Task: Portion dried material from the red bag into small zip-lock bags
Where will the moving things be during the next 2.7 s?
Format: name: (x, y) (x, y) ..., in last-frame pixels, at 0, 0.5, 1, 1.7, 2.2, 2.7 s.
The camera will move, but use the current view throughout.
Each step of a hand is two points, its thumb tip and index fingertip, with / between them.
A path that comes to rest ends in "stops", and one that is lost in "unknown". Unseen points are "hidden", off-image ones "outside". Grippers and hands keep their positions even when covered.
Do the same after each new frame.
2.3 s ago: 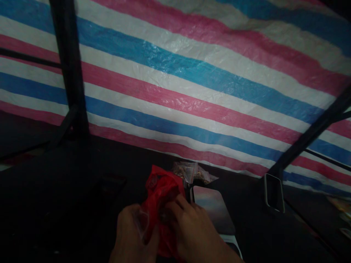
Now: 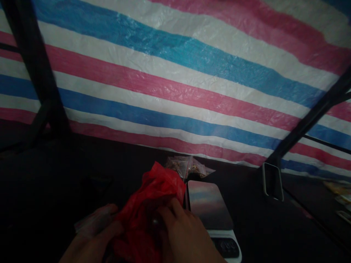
red plastic bag: (148, 212) (148, 209) (148, 206) (151, 206) (155, 210) (148, 209)
small clear zip-lock bag: hidden hidden (92, 209) (103, 213) (115, 216) (102, 213)
right hand: (166, 235)/(156, 216) (161, 247)/(152, 215) (172, 220)/(160, 204) (181, 218)/(169, 210) (178, 224)/(167, 216) (177, 228)/(163, 213)

